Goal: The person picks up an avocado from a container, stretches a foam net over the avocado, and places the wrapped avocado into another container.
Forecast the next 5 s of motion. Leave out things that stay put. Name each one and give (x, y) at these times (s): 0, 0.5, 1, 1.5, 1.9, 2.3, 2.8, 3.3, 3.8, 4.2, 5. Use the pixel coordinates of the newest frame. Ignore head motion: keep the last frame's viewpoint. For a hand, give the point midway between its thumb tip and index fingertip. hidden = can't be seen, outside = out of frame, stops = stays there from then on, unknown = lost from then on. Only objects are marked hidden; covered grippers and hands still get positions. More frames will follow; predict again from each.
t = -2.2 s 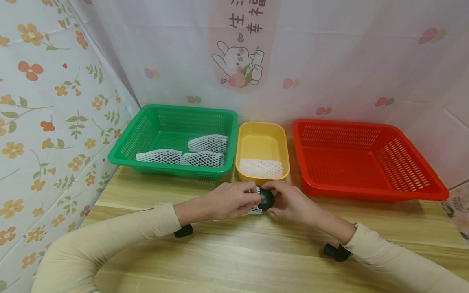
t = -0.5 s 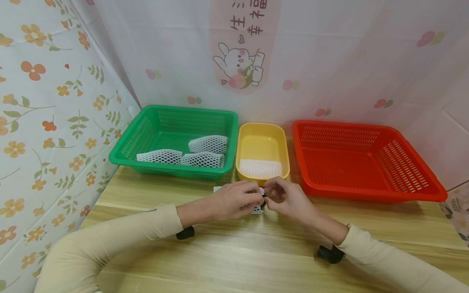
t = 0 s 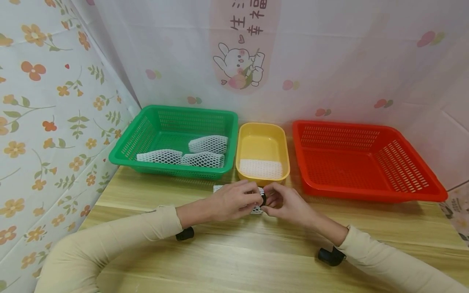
dark green avocado: (259, 199) (256, 200) (254, 202) (252, 203) (249, 201) (248, 201) (249, 204) (251, 205) (251, 206) (248, 206) (245, 207)
left hand: (260, 207) (261, 207) (266, 210) (261, 206) (258, 200) (254, 200) (256, 203) (259, 206) (259, 207) (255, 207) (252, 208)
right hand: (265, 203) (263, 204) (262, 203) (261, 204) (261, 205) (263, 205) (262, 207) (265, 206) (264, 206) (268, 206) (273, 210)

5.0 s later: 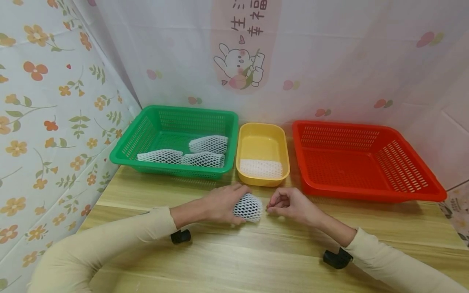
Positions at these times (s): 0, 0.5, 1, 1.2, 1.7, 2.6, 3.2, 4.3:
dark green avocado: (245, 207) (246, 206) (243, 207) (243, 207) (244, 208) (236, 188) (222, 169) (187, 131)
white foam net sleeve: (244, 207) (244, 206) (242, 207) (242, 207) (243, 208) (235, 188) (222, 170) (187, 131)
left hand: (252, 207) (252, 207) (249, 207) (249, 207) (249, 209) (243, 191) (230, 172) (194, 133)
right hand: (273, 210) (273, 211) (275, 210) (276, 209) (278, 208) (288, 197) (302, 176) (319, 163)

